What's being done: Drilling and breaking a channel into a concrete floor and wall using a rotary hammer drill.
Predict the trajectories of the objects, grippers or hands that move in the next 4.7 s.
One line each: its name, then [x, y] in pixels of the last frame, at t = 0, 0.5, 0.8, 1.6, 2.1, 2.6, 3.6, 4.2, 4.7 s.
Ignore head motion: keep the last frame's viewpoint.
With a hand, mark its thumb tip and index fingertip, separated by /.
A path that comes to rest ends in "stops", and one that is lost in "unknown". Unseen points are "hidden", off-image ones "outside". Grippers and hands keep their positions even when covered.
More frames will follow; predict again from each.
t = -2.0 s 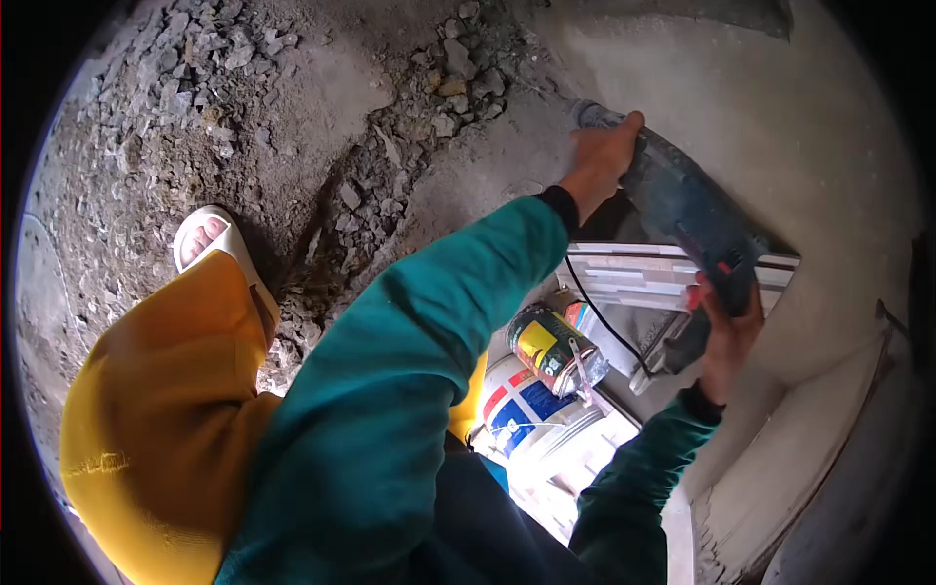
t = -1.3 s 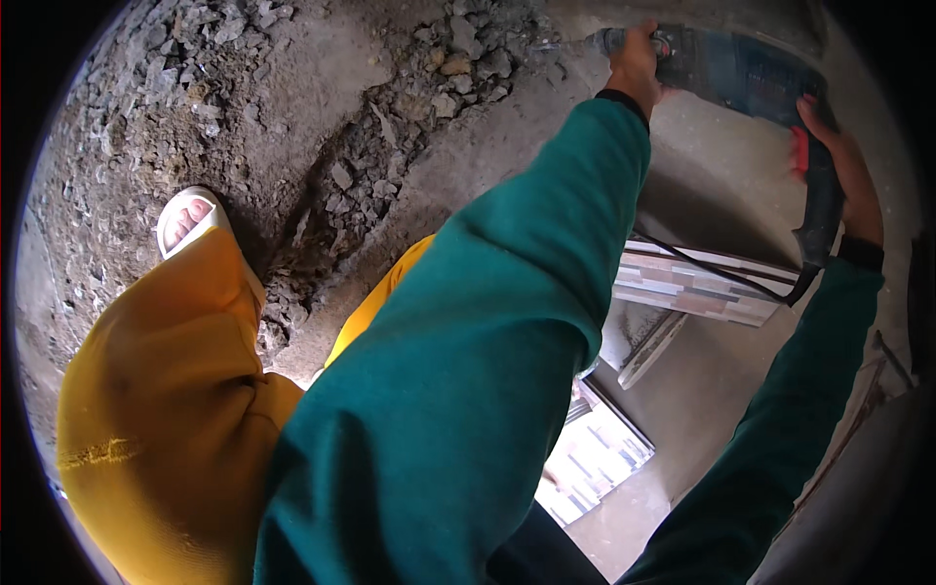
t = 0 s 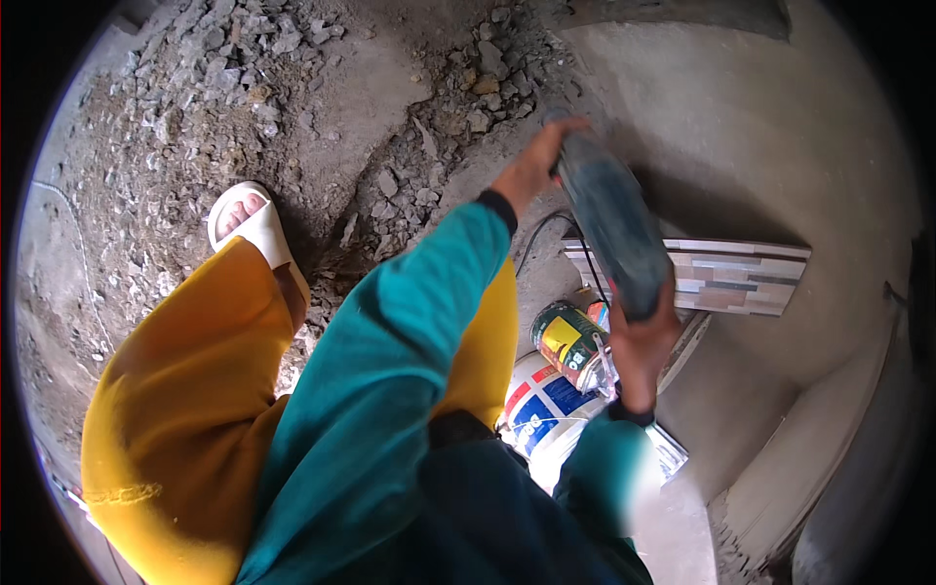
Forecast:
blue corded rotary hammer drill: [611, 216] [576, 258] [531, 183] [460, 213] [480, 200] [461, 203] [459, 239] [562, 247] [507, 232]
left hand: [577, 115]/[589, 128] [552, 145]/[570, 165] [531, 104]/[543, 130] [468, 233]/[459, 209] [482, 224]/[438, 210] [460, 215]/[431, 209] [462, 223]/[472, 231] [560, 238]/[537, 233] [507, 234]/[472, 226]
right hand: [621, 296]/[660, 253] [584, 368]/[619, 324] [563, 277]/[576, 216] [457, 287]/[471, 275] [472, 288]/[496, 269] [444, 289]/[470, 269] [474, 333]/[485, 298] [585, 348]/[586, 315] [539, 342]/[544, 300]

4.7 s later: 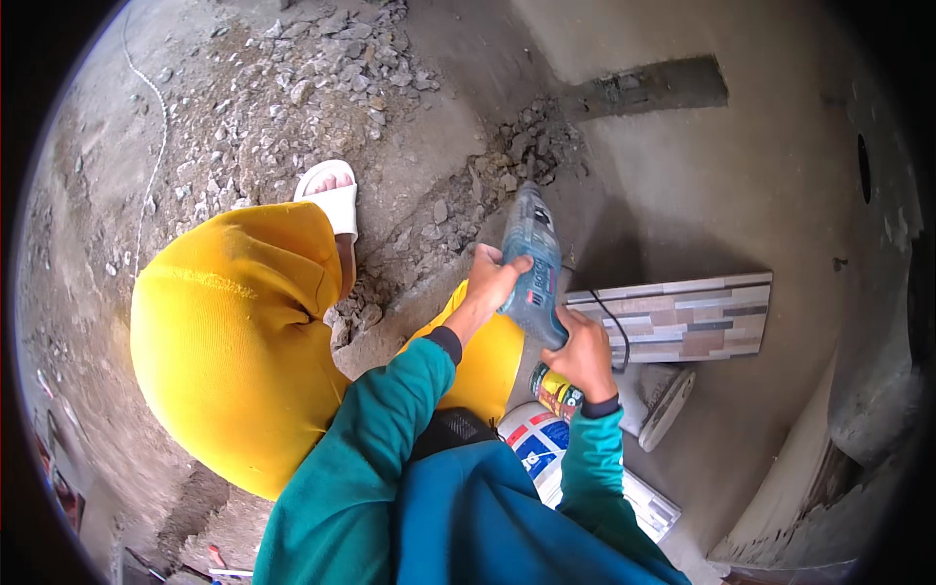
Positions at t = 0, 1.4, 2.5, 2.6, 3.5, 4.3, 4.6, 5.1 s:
blue corded rotary hammer drill: [531, 256] [492, 251] [478, 228] [472, 226] [468, 239] [466, 242] [472, 241] [476, 238]
left hand: [530, 259]/[501, 256] [462, 241]/[456, 257] [467, 236]/[423, 251] [456, 229]/[418, 245] [447, 250]/[420, 262] [446, 249]/[413, 264] [455, 249]/[418, 262] [461, 248]/[422, 263]
right hand: [551, 345]/[556, 309] [464, 319]/[481, 293] [452, 307]/[469, 280] [446, 299]/[463, 274] [437, 315]/[457, 293] [444, 312]/[457, 295] [447, 313]/[460, 298] [459, 308]/[473, 293]

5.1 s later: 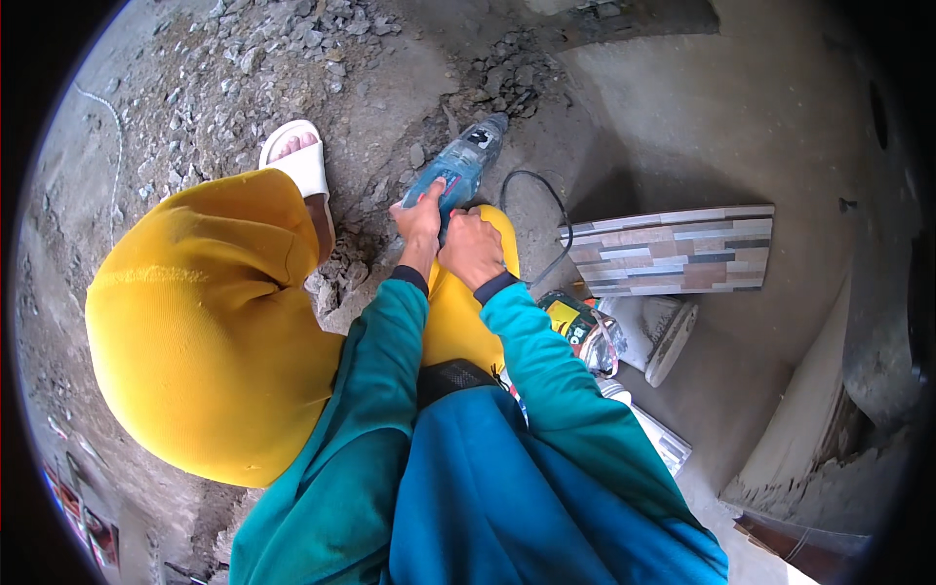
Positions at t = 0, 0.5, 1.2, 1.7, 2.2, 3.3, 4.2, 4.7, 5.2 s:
blue corded rotary hammer drill: [458, 170] [470, 157] [529, 196] [623, 189] [689, 110] [705, 97] [697, 148] [694, 160] [684, 179]
left hand: [443, 182]/[403, 203] [455, 167]/[422, 199] [486, 178]/[489, 203] [557, 121]/[588, 140] [637, 75]/[640, 97] [646, 67]/[645, 98] [656, 115]/[626, 124] [657, 132]/[624, 133] [638, 145]/[638, 142]
right hand: [446, 245]/[460, 227] [473, 227]/[478, 208] [561, 270]/[565, 228] [652, 292]/[652, 272] [755, 156]/[735, 164] [743, 111]/[746, 120] [730, 173]/[729, 181] [725, 184]/[723, 191] [712, 203]/[709, 208]

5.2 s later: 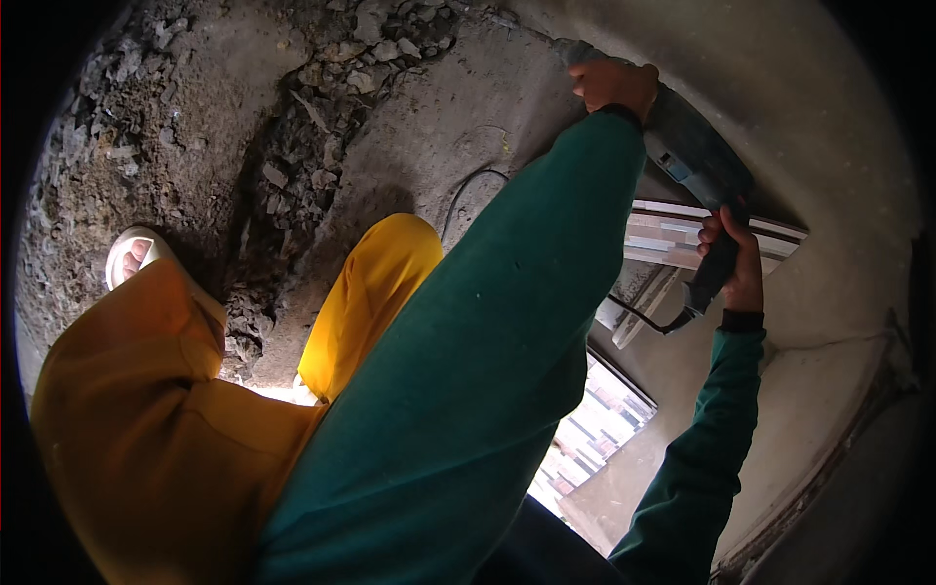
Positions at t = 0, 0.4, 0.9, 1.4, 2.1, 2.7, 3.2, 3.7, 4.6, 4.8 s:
blue corded rotary hammer drill: [690, 149] [673, 156] [653, 162] [661, 163] [718, 117] [731, 124] [734, 108] [695, 88] [633, 186] [667, 237]
left hand: [625, 79]/[625, 73] [632, 86]/[571, 74] [627, 93]/[557, 87] [619, 91]/[595, 79] [609, 8]/[615, 32] [654, 11]/[650, 44] [667, 56]/[608, 39] [624, 21]/[602, 4] [556, 34]/[571, 58] [587, 98]/[584, 116]
right hand: [725, 208]/[719, 209] [702, 219]/[694, 211] [676, 229]/[668, 226] [685, 239]/[677, 226] [776, 259]/[766, 232] [766, 248]/[776, 212] [781, 198]/[771, 192] [740, 146]/[734, 152] [637, 311]/[680, 292] [685, 371]/[709, 352]

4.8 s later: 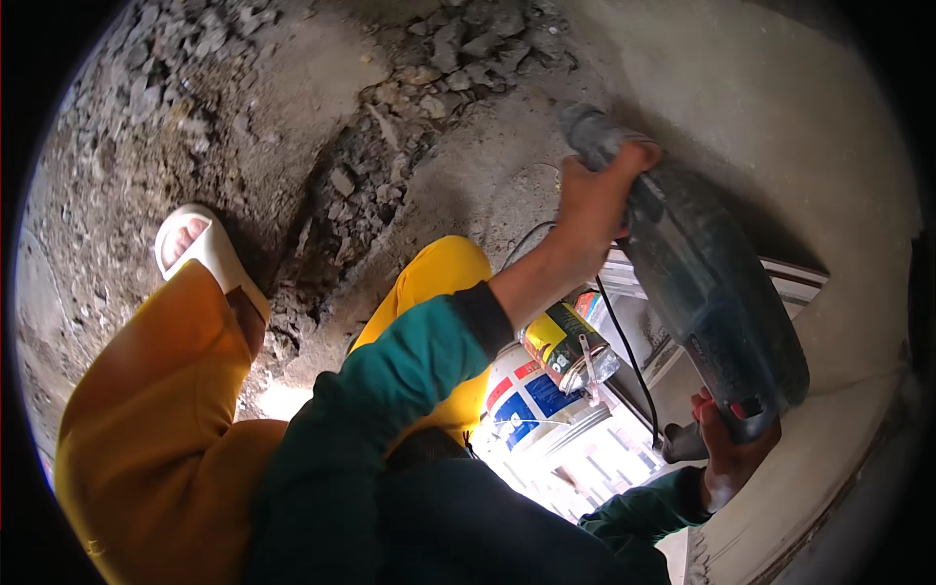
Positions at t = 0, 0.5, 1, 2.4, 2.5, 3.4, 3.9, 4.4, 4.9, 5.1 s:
blue corded rotary hammer drill: [705, 278] [665, 81] [721, 45] hidden hidden hidden [731, 91] [759, 189] [676, 269] [537, 169]
left hand: [645, 148]/[639, 163] outside/[586, 7] outside/[611, 3] outside unknown
right hand: [712, 403]/[735, 387] [689, 171]/[721, 129] [753, 110]/[770, 106] unknown

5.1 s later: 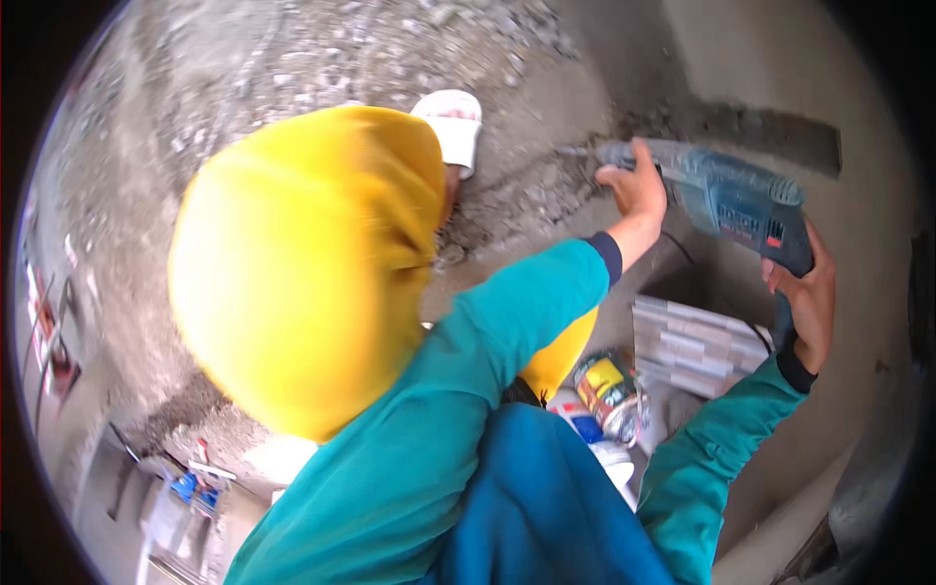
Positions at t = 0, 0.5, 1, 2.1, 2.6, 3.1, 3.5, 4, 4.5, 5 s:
blue corded rotary hammer drill: [724, 199] [716, 190] [671, 120] [575, 313] [613, 407] [590, 293] [605, 309] [639, 330] [527, 281] [599, 303]
left hand: [637, 142]/[606, 173] [635, 131]/[616, 99] [113, 390]/[92, 350] [560, 277]/[544, 270] [647, 362]/[602, 295] [618, 243]/[615, 250] [626, 272]/[604, 247] [636, 261]/[621, 269] [531, 213]/[557, 234] [574, 219]/[594, 244]
right hand: [768, 270]/[782, 211] [761, 228]/[764, 195] [726, 143]/[721, 87] [574, 394]/[604, 353] [579, 494]/[625, 467] [569, 367]/[617, 329] [583, 365]/[618, 349] [638, 402]/[680, 367] [546, 367]/[556, 311] [614, 401]/[643, 341]

